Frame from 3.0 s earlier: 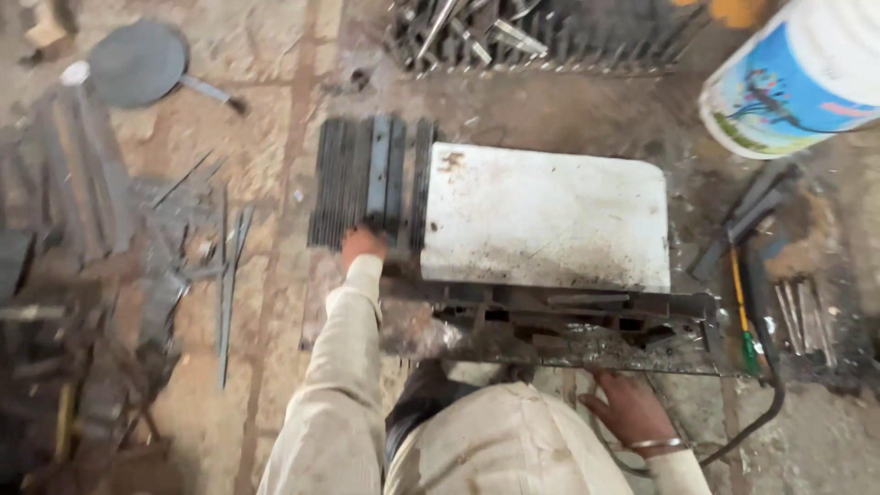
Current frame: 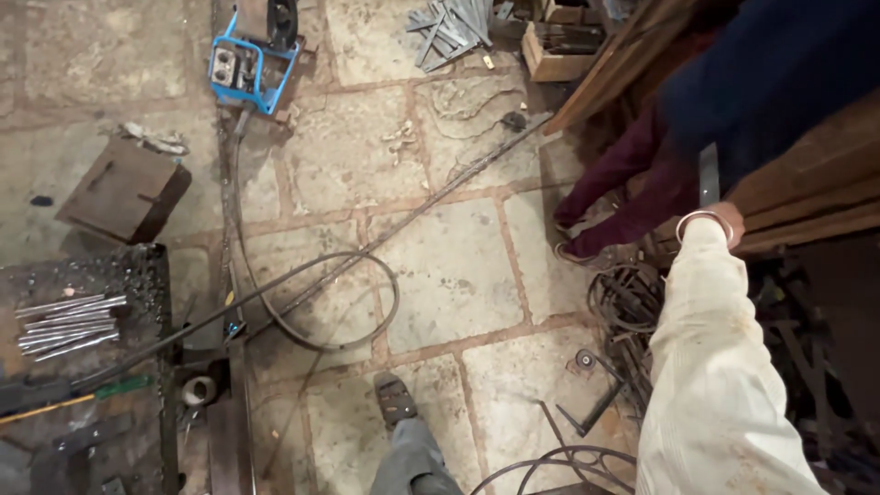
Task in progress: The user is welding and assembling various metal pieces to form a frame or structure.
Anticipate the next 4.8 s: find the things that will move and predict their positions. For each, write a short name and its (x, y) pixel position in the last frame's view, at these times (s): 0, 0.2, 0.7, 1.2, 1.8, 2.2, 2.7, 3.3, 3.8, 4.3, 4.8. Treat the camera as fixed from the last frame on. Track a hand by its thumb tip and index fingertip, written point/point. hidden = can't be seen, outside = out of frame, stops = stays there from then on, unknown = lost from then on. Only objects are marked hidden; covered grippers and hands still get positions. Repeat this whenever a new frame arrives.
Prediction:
flat steel bar with slotted holes: (708, 175) (645, 205) (373, 443) outside outside outside outside outside outside outside outside
right hand: (681, 224)/(692, 222) (589, 301)/(595, 294) (395, 445)/(392, 432) outside outside outside outside outside outside outside outside

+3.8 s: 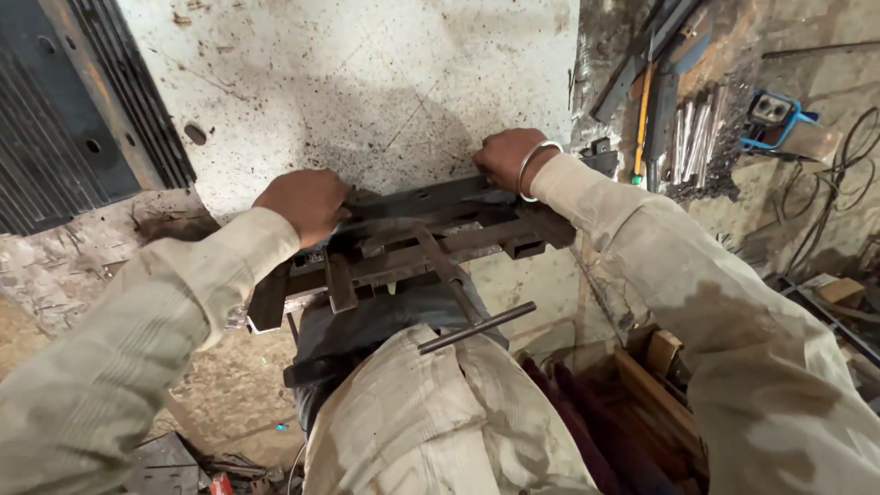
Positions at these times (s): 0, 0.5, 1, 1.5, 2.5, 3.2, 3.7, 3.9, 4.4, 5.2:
flat steel bar with slotted holes: (417, 202) (423, 208) (416, 209) (403, 215) (462, 175) (389, 207) (415, 201) (438, 179) (384, 209) (409, 212)
left hand: (344, 215)/(336, 206) (337, 213)/(354, 207) (324, 217)/(348, 207) (335, 228)/(343, 210) (125, 290)/(153, 303) (257, 399)/(257, 405) (254, 374)/(256, 379) (234, 372)/(239, 375) (248, 215)/(241, 198) (322, 227)/(330, 213)
right hand: (492, 177)/(488, 169) (498, 188)/(496, 174) (503, 179)/(506, 178) (463, 209)/(463, 185) (463, 187)/(479, 157) (394, 219)/(413, 195) (422, 214)/(444, 187) (440, 201)/(470, 172) (413, 207)/(424, 190) (495, 192)/(491, 181)

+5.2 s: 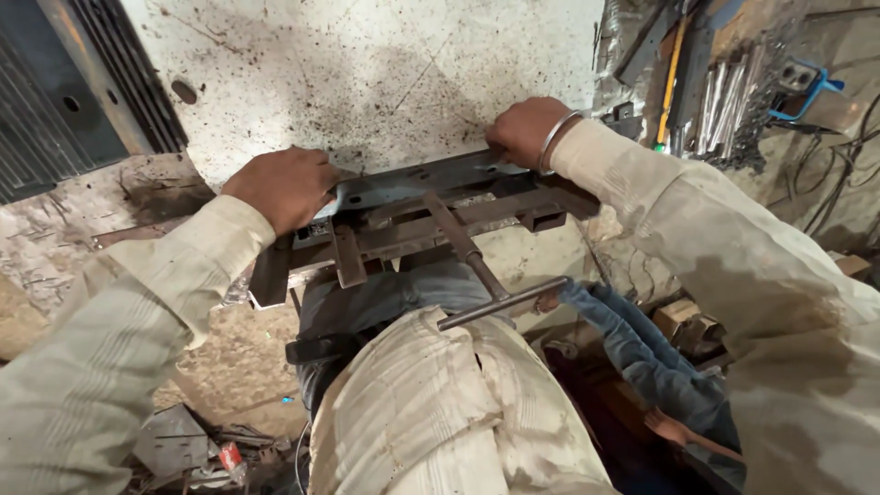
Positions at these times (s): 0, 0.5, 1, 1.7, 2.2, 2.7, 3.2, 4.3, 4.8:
flat steel bar with slotted holes: (415, 180) (414, 182) (422, 175) (425, 178) (444, 179) (419, 147) (432, 152) (444, 159) (445, 161)
left hand: (323, 196)/(332, 181) (305, 194)/(291, 200) (323, 194)/(317, 182) (343, 199)/(333, 195) (407, 167)/(400, 161) (394, 153)/(391, 141) (405, 153)/(403, 141) (417, 160)/(415, 153) (413, 162)/(413, 154)
right hand: (507, 159)/(502, 148) (526, 150)/(512, 141) (527, 156)/(519, 142) (526, 156)/(518, 150) (601, 250)/(607, 223) (454, 284)/(463, 271) (408, 229)/(474, 210) (394, 196)/(455, 176) (391, 204)/(443, 188)

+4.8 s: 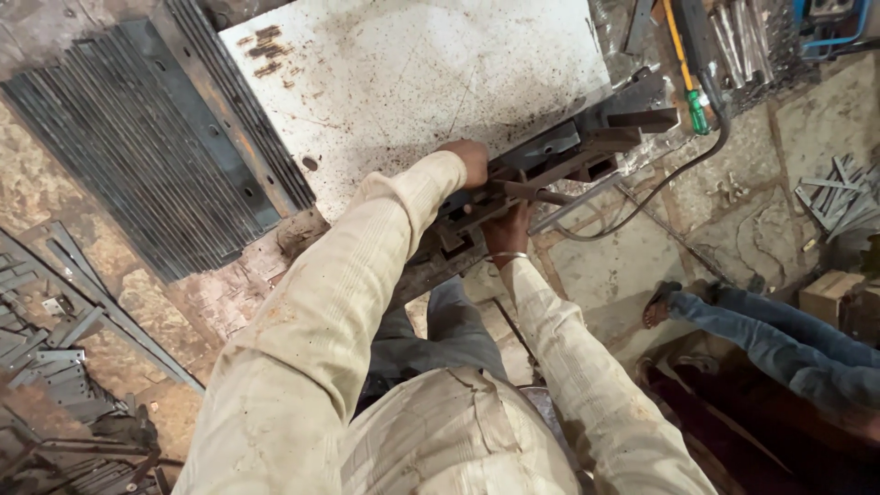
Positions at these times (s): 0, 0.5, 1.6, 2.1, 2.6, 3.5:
flat steel bar with slotted holes: (503, 166) (505, 167) (509, 163) (507, 164) (473, 185) (458, 209)
T-handle clamp screw: (572, 203) (572, 203) (569, 221) (563, 206) (562, 197) (527, 213)
left hand: (478, 175)/(476, 171) (472, 175)/(470, 170) (474, 178)/(470, 171) (475, 181)/(470, 174) (471, 185)/(460, 174) (450, 166)/(451, 152)
right hand: (469, 208)/(507, 180) (559, 245)/(616, 176) (577, 225)/(580, 201) (546, 219)/(571, 197) (592, 215)/(561, 193) (536, 239)/(549, 214)

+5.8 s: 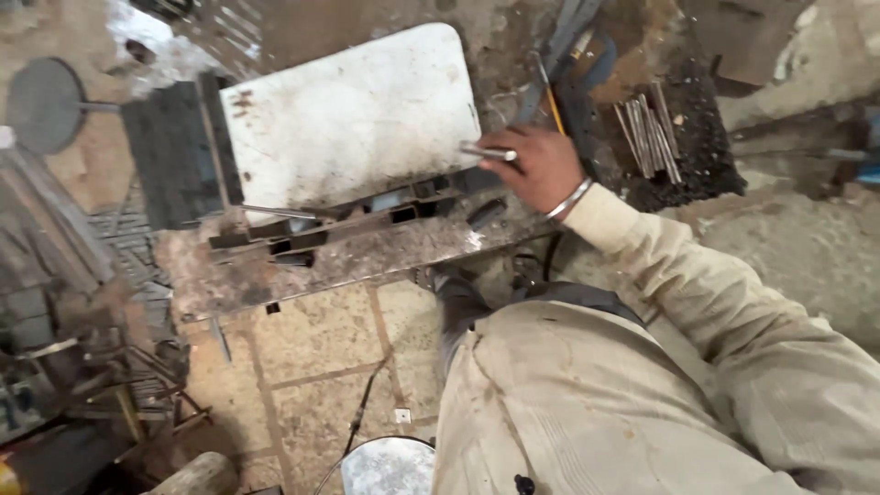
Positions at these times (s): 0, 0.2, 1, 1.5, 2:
short shiny steel rod: (491, 153) (410, 163) (404, 197) (418, 198) (418, 194)
right hand: (483, 159)/(484, 140) (404, 174)/(402, 156) (407, 206)/(407, 193) (473, 266)/(476, 248) (498, 231)/(495, 210)

